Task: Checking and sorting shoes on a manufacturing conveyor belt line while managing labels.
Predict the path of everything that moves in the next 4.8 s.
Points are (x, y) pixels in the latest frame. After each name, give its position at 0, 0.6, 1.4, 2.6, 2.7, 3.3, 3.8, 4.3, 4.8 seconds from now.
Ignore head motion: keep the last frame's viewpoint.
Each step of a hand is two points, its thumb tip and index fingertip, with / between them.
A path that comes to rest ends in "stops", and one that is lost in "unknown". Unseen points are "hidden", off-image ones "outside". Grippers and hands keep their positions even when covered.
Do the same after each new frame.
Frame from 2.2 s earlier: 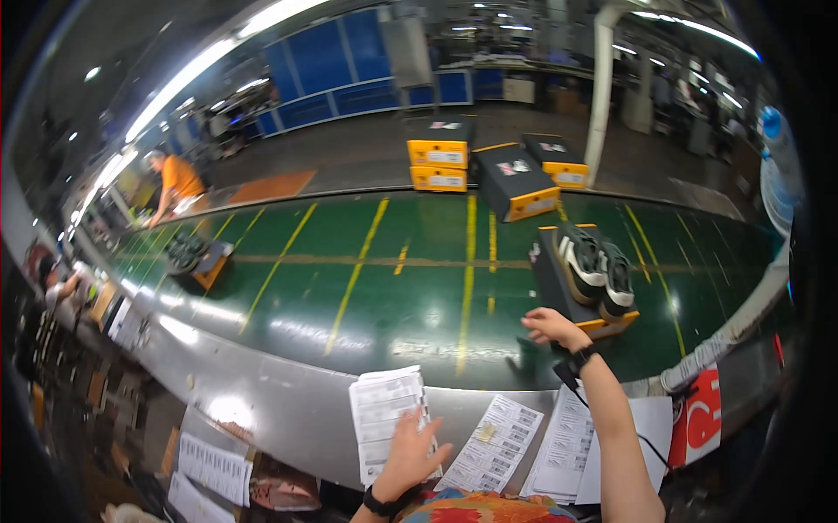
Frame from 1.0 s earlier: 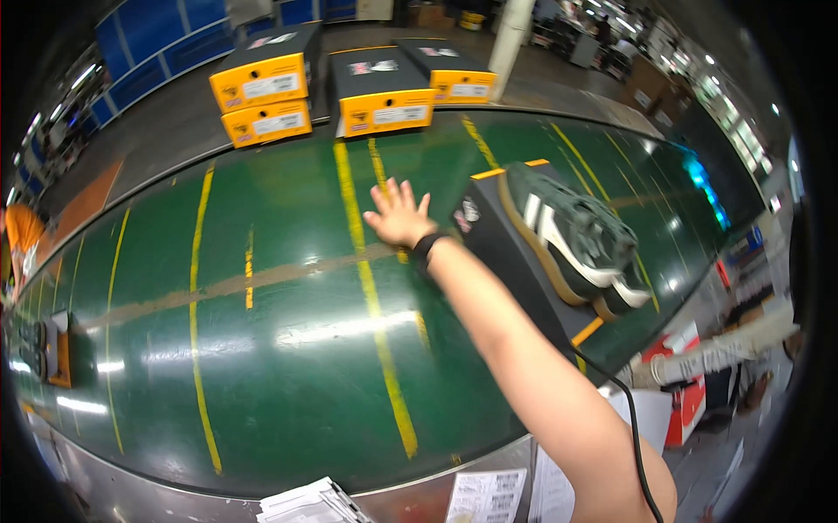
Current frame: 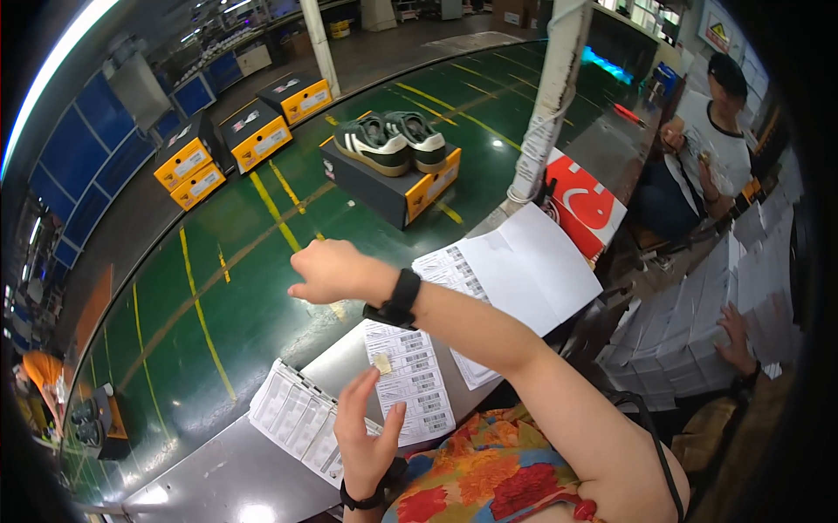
left hand: (400, 405)/(375, 375) (377, 365)/(356, 353) (375, 359)/(370, 340) (409, 399)/(372, 385) (408, 398)/(371, 384) (408, 398)/(364, 372) (351, 450)/(292, 417) (406, 438)/(322, 428) (419, 413)/(383, 411)
right hand: (296, 294)/(312, 276) (301, 303)/(299, 298) (293, 297)/(304, 309) (280, 329)/(303, 337) (281, 328)/(305, 336) (281, 334)/(284, 343) (237, 382)/(232, 359) (266, 395)/(246, 353) (299, 359)/(286, 343)

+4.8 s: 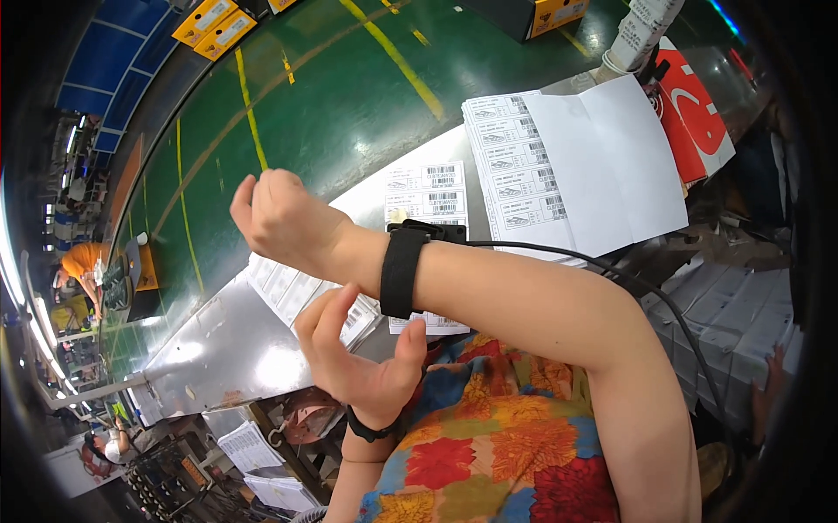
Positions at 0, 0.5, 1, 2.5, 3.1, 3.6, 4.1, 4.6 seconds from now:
left hand: (409, 310)/(356, 297) (455, 265)/(430, 262) (484, 228)/(457, 221) (446, 209)/(431, 203) (524, 236)/(493, 251) (571, 283)/(544, 282) (528, 283)/(504, 284) (488, 248)/(465, 246)
right hand: (281, 206)/(264, 186) (331, 192)/(317, 171) (404, 111)/(403, 91) (388, 171)/(395, 172) (401, 158)/(410, 152) (443, 151)/(456, 150) (438, 172)/(449, 165) (519, 182)/(530, 183)

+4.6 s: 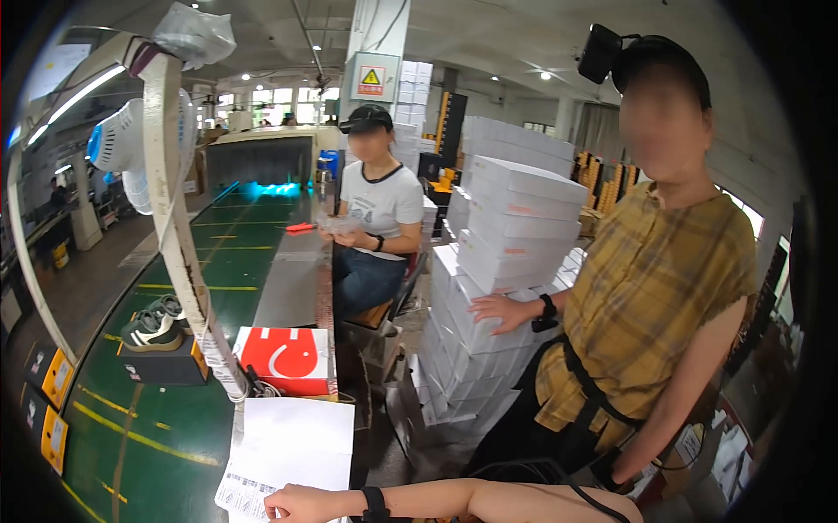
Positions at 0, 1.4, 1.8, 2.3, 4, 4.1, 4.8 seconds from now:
right hand: outside/(278, 516) outside outside outside (361, 422)/(371, 393) (360, 423)/(370, 392) (323, 448)/(318, 441)

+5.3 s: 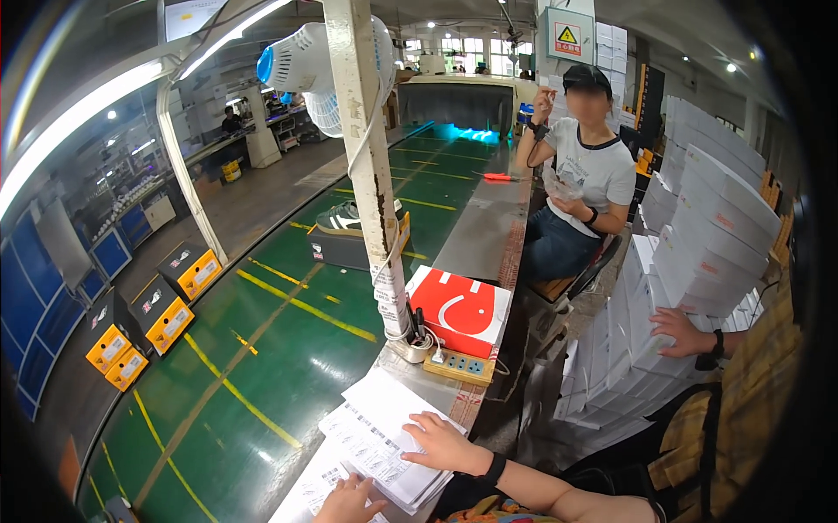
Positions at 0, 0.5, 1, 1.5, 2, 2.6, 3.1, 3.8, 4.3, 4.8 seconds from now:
left hand: (388, 505)/(370, 482) (407, 516)/(390, 496) unknown
right hand: (404, 458)/(407, 429) (393, 472)/(396, 435) (397, 469)/(401, 430) (391, 466)/(394, 434) (389, 470)/(394, 438) (387, 470)/(389, 435) (391, 463)/(391, 433) (396, 467)/(399, 435) (391, 471)/(386, 441) (392, 469)/(381, 440)

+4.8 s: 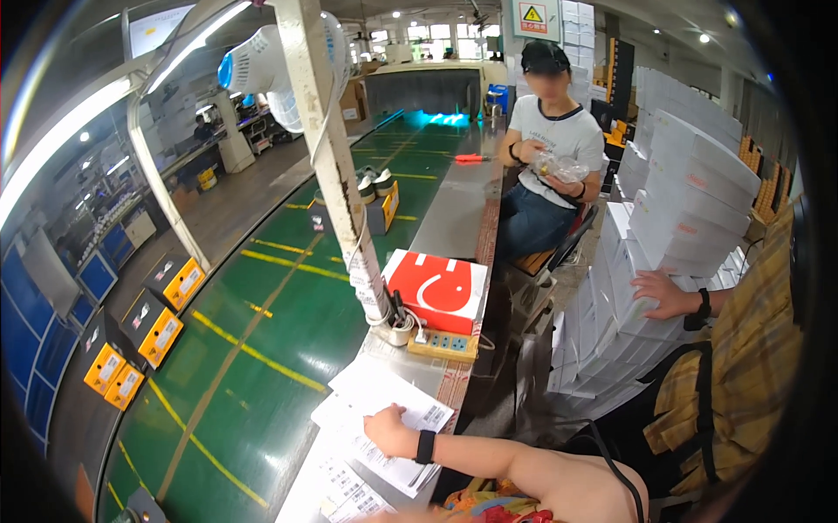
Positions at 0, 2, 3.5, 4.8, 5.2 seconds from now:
green sneaker with white stripes: hidden hidden (200, 465) (238, 434) (232, 441)
green sneaker with white stripes: hidden hidden (170, 440) (198, 422) (198, 422)
black and yellow shoebox with open lid flaps: outside outside (214, 463) (239, 432) (239, 432)
right hand: (393, 451)/(379, 423) (403, 454)/(389, 421) (411, 445)/(401, 411) (265, 423)/(258, 416) (255, 439)/(240, 426)

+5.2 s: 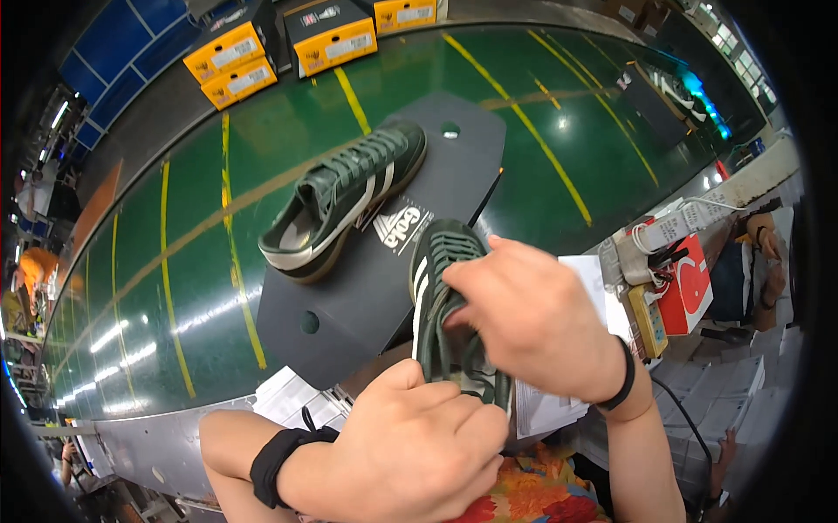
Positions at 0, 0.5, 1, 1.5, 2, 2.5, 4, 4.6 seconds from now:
green sneaker with white stripes: (456, 320) (455, 305) (508, 254) (430, 171) (435, 165) (435, 165) hidden hidden
green sneaker with white stripes: (343, 199) (343, 199) (339, 184) (362, 194) (369, 312) (369, 300) hidden hidden
black and yellow shoebox with open lid flaps: (386, 238) (386, 238) (386, 238) (386, 238) (386, 238) (386, 238) (425, 230) (372, 207)
left hand: (487, 461)/(476, 438) (487, 456)/(480, 444) (320, 277)/(314, 234) (372, 285)/(351, 272) (440, 458)/(403, 442) (411, 448)/(403, 438) (256, 181)/(329, 182) (259, 131)/(299, 147)
right hand: (464, 310)/(463, 278) (450, 242)/(456, 250) (520, 154)/(521, 147) (429, 173)/(430, 146) (404, 300)/(389, 279) (388, 240)/(391, 240) (490, 228)/(497, 201) (390, 182)/(394, 145)

